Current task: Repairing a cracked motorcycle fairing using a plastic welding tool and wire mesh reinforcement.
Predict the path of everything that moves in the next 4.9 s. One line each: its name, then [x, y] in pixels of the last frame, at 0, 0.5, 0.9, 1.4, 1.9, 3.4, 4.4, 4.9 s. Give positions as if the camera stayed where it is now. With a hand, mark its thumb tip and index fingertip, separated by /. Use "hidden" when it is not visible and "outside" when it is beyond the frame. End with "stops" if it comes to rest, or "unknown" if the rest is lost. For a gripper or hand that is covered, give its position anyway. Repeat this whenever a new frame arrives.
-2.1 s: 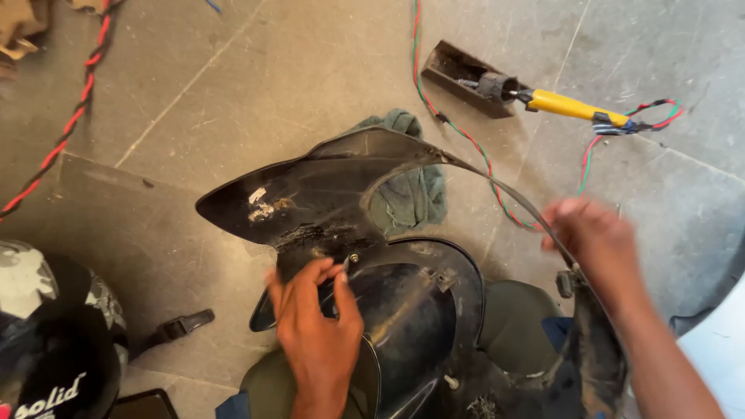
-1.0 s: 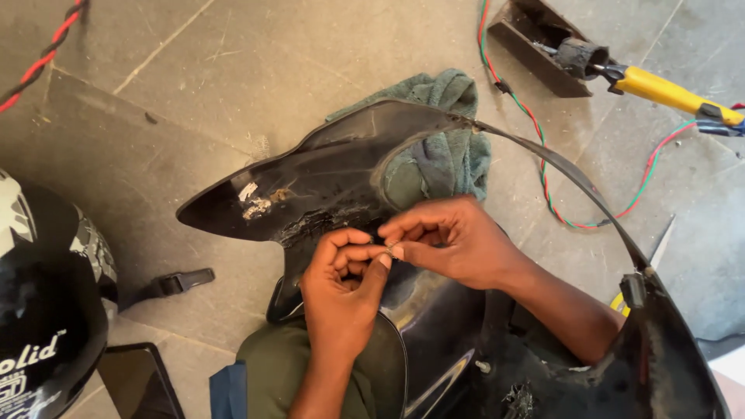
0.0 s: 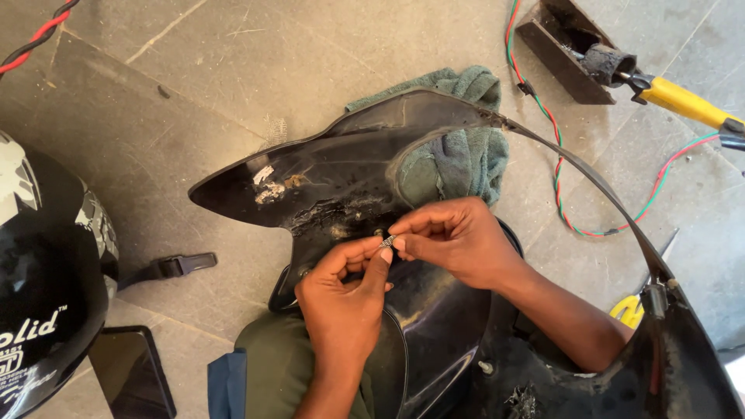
small wire mesh piece: [389, 241] [382, 239] [381, 239] [380, 238] [384, 238] [367, 218] stops
left hand: [386, 251]/[380, 239] [379, 247]/[375, 239] [380, 249]/[378, 238] [381, 249]/[379, 234] [383, 252]/[371, 229] [358, 232]/[318, 217] [354, 236]/[367, 224] [357, 228]/[358, 222]
right hand: [403, 243]/[394, 233] [393, 239]/[384, 231] [392, 239]/[387, 235] [388, 237]/[383, 229] [397, 234]/[388, 233] [390, 229]/[380, 211] [383, 227]/[381, 217] [391, 233]/[379, 221]

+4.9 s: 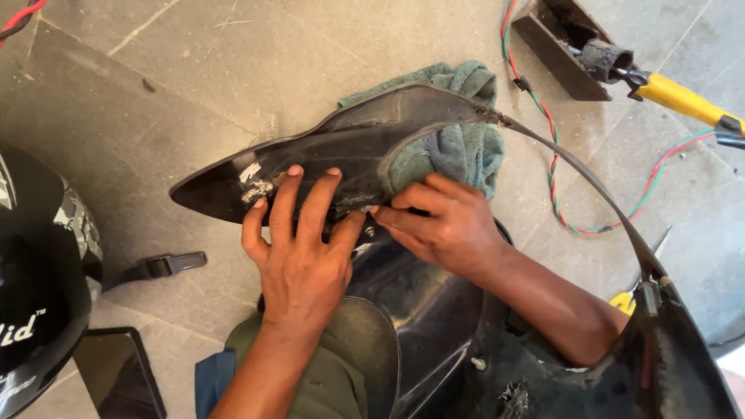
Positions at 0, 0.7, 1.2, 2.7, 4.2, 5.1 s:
black motorcycle fairing: [425, 282] [433, 265] [438, 264] [440, 263] [448, 261] [450, 252]
small wire mesh piece: [362, 209] hidden hidden [375, 206] [398, 196] [398, 196]
yellow soldering iron: [672, 94] [672, 94] [692, 95] [510, 249] [520, 260] [496, 272]
left hand: [353, 217]/[355, 211] [349, 225]/[359, 211] [348, 224]/[360, 209] [354, 224]/[363, 211] [311, 198]/[311, 223] [356, 175]/[343, 205]
right hand: [388, 224]/[376, 210] [508, 246]/[492, 227] [685, 116]/[698, 100] [496, 256]/[500, 235] [498, 268]/[512, 258] [511, 279]/[527, 266]

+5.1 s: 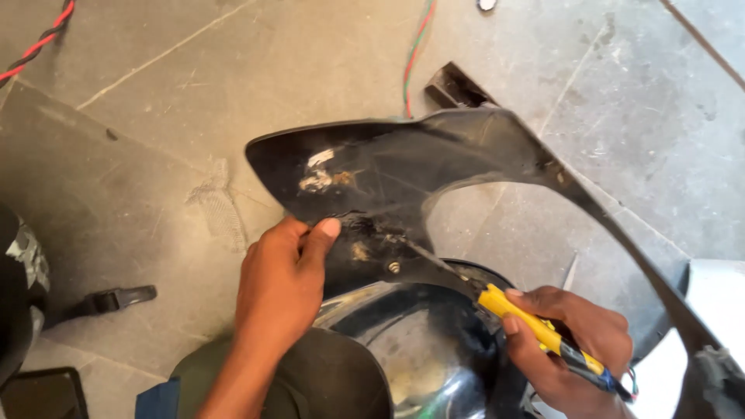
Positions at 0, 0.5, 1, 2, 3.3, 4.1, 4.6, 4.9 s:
black motorcycle fairing: [436, 297] [435, 311] [444, 314] [444, 301] [442, 292] [436, 275] [441, 276] [444, 272]
yellow soldering iron: [508, 311] [514, 301] [515, 283] [505, 284] [516, 282] [511, 270] [512, 273] [515, 258]
left hand: [331, 221]/[316, 256] [320, 213]/[337, 239] [276, 215]/[286, 214] [303, 221]/[299, 217] [358, 262]/[344, 267] [357, 224]/[370, 203] [358, 216]/[369, 196] [364, 205]/[373, 194]
right hand: [507, 319]/[520, 302] [519, 305]/[520, 291] [519, 290]/[511, 276] [504, 291]/[505, 274] [520, 288]/[517, 273] [518, 274]/[520, 258] [521, 274]/[521, 260] [524, 259]/[524, 252]

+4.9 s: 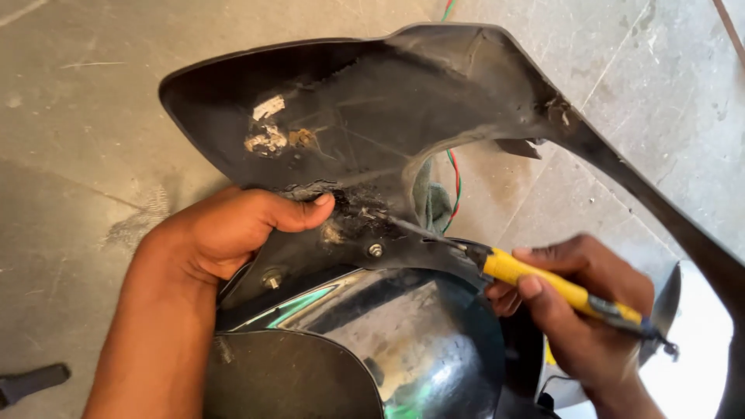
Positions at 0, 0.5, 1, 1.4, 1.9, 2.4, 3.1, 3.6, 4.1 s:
yellow soldering iron: [517, 271] [517, 273] [509, 282] [507, 289] [504, 285] stops
left hand: [329, 205]/[342, 190] [329, 209]/[341, 186] [329, 207]/[338, 181] [330, 214]/[341, 193] [324, 214]/[336, 193] [332, 214]/[332, 198] [342, 214]/[338, 186] stops
right hand: [529, 274]/[527, 263] [527, 273]/[522, 266] [516, 282]/[511, 274] [516, 293]/[511, 281] [512, 288]/[508, 281] stops

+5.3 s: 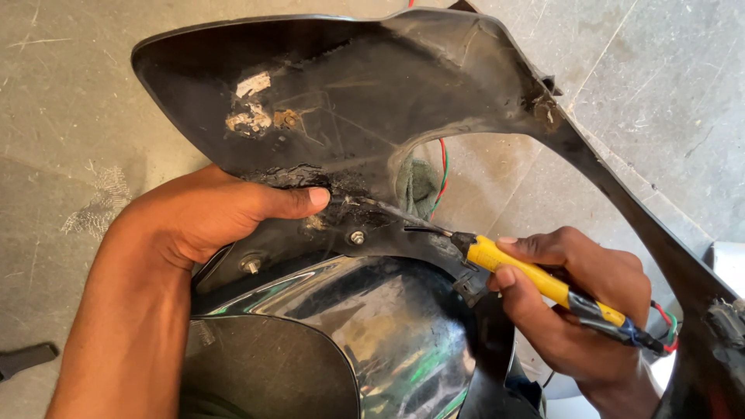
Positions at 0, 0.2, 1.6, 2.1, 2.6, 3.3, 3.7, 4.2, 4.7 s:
yellow soldering iron: [501, 261] [502, 256] [507, 205] [507, 204] [508, 211] [510, 214] [509, 214] [507, 216] [504, 230]
right hand: [501, 266]/[510, 248] [507, 257]/[509, 243] [533, 194]/[515, 200] [532, 191]/[512, 203] [530, 205]/[515, 210] [527, 206]/[513, 210] [526, 207]/[512, 210] [524, 211]/[509, 211] [519, 227]/[507, 226]

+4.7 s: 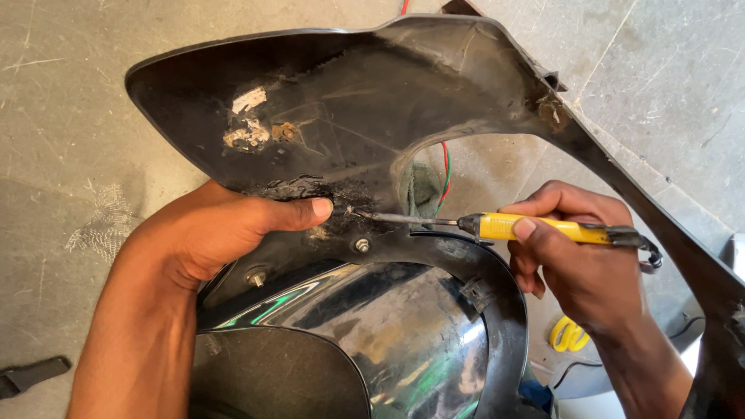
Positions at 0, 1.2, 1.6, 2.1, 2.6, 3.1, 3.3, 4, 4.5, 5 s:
yellow soldering iron: [506, 227] [508, 260] [528, 255] [658, 294] outside [513, 160] [502, 163] [501, 165] stops
left hand: [324, 212]/[323, 174] [322, 205]/[318, 173] [319, 207]/[321, 168] [320, 206]/[325, 171] [328, 206]/[332, 175] [330, 203]/[332, 180] [336, 202]/[332, 181] [333, 204]/[327, 178] stops
right hand: [521, 224]/[509, 223] [514, 263]/[524, 246] [547, 258]/[539, 251] [654, 343]/[633, 347] outside [543, 122]/[523, 153] [523, 127]/[508, 164] [525, 132]/[505, 165] [526, 126]/[503, 163] [522, 136]/[498, 182]

